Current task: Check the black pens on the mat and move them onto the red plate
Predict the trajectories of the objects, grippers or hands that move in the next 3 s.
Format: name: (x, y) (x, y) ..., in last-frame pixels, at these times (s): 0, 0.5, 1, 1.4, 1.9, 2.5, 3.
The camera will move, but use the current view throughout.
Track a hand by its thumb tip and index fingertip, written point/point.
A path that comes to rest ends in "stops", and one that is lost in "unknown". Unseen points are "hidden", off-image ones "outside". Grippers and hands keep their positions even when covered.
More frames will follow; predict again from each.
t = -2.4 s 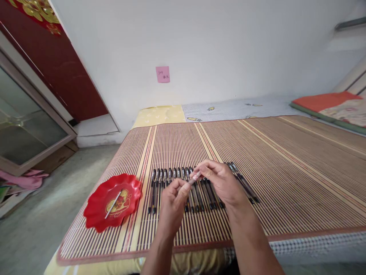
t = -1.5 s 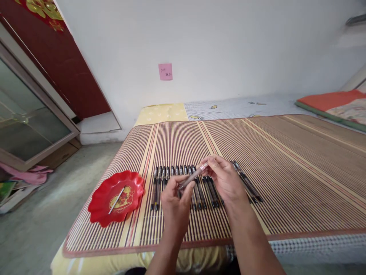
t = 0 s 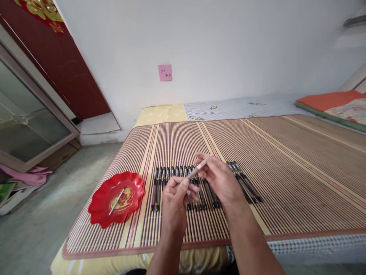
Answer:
translucent grey pen: (193, 173) (197, 178) (197, 175) (196, 175) (196, 180) (110, 173) (127, 173)
left hand: (189, 178)/(186, 185) (195, 187)/(196, 183) (196, 181)/(191, 185) (194, 181)/(191, 185) (194, 190)/(194, 195) (118, 174)/(112, 176) (127, 173)/(125, 175)
right hand: (204, 158)/(196, 157) (208, 155)/(208, 164) (208, 159)/(205, 164) (203, 164)/(203, 167) (192, 167)/(199, 176) (196, 166)/(196, 171) (196, 166)/(197, 170)

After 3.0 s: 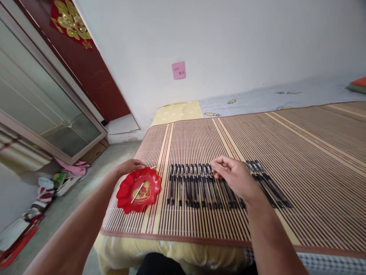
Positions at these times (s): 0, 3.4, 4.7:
black pen with clear barrel: (170, 190) (170, 190) (136, 180)
left hand: (146, 168)/(144, 169) (155, 254)/(154, 246) (141, 184)/(140, 188)

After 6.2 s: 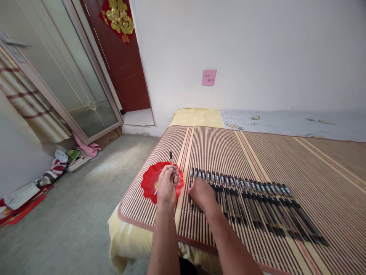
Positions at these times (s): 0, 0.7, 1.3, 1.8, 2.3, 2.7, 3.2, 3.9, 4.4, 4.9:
black pen with clear barrel: (173, 166) (182, 167) (192, 171) (201, 177) (207, 179) (207, 179) (217, 180) (221, 182) stops
thin black pen refill: hidden (196, 181) (204, 175) (227, 168) (246, 165) (245, 167) (230, 174) hidden hidden hidden
left hand: (175, 167)/(174, 170) (188, 169)/(184, 173) (202, 177)/(197, 177) (207, 176)/(210, 182) (212, 180)/(217, 181) (212, 181)/(216, 181) (218, 182)/(219, 182) (222, 182)/(221, 187) stops
right hand: (191, 189)/(192, 189) (193, 176)/(194, 180) (202, 163)/(201, 165) (242, 154)/(239, 156) (271, 157)/(267, 158) (270, 157)/(265, 158) (235, 168)/(228, 168) (234, 171)/(231, 168) (238, 168)/(230, 165) (234, 169)/(230, 169)

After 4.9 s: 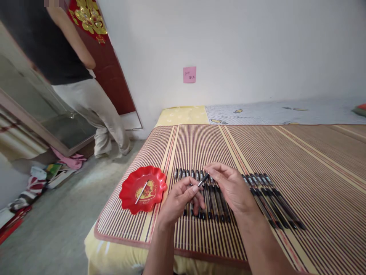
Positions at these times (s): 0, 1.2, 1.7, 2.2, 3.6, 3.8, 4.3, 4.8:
black pen with clear barrel: (198, 186) (158, 175) (142, 174) (158, 175) (212, 186) (209, 186) (208, 188) (205, 192)
black pen cap: (176, 173) hidden (175, 172) (184, 161) (219, 178) (217, 177) (214, 179) (212, 176)
left hand: (199, 185)/(198, 189) (163, 176)/(160, 178) (150, 172)/(149, 175) (163, 175)/(163, 178) (208, 192)/(207, 195) (208, 191)/(206, 195) (209, 192)/(205, 197) (207, 193)/(207, 193)
right hand: (209, 169)/(206, 170) (169, 159)/(167, 160) (175, 177)/(173, 174) (181, 165)/(180, 159) (219, 175)/(218, 174) (216, 176)/(214, 176) (211, 176)/(213, 178) (208, 179)/(210, 183)

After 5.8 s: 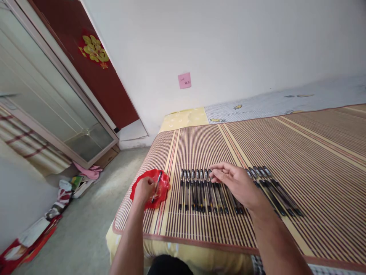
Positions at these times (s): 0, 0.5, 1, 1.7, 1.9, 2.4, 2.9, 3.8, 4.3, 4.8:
black pen with clear barrel: (181, 196) (181, 196) (182, 193) (176, 187) (178, 188) (174, 185) (194, 185) (198, 188) (199, 188) (201, 191)
thin black pen refill: hidden hidden hidden hidden hidden hidden (201, 183) (226, 164) (224, 167) (222, 173)
left hand: (153, 185)/(153, 187) (160, 183)/(159, 183) (178, 189)/(181, 187) (178, 186)/(178, 185) (182, 188)/(180, 186) (179, 185)/(179, 187) (209, 185)/(205, 187) (204, 182)/(214, 183) (205, 184)/(214, 183) (208, 188)/(211, 186)
right hand: (212, 171)/(209, 170) (216, 169)/(214, 168) (225, 165)/(222, 164) (221, 166)/(218, 166) (220, 167)/(217, 166) (219, 168)/(216, 167) (203, 175)/(199, 176) (242, 155)/(243, 155) (239, 156)/(241, 156) (233, 158)/(235, 158)

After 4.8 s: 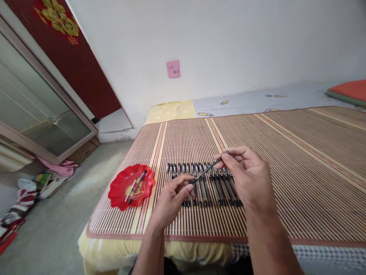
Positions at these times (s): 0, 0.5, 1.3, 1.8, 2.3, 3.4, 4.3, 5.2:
black pen with clear barrel: (186, 188) (189, 190) (192, 191) (192, 191) (191, 192) (131, 184) (151, 180) (180, 178)
black pen cap: (168, 168) (168, 168) (168, 168) (168, 168) (168, 168) (168, 168) (176, 162) (189, 170)
left hand: (194, 184)/(197, 182) (193, 181)/(194, 188) (195, 180)/(197, 186) (196, 180)/(196, 187) (194, 179)/(195, 186) (130, 171)/(134, 172) (155, 174)/(157, 175) (181, 181)/(183, 181)
right hand: (221, 153)/(222, 153) (196, 169)/(190, 171) (199, 166)/(192, 168) (197, 168)/(192, 170) (194, 168)/(192, 171) (171, 166)/(169, 161) (177, 164)/(173, 158) (192, 168)/(189, 164)

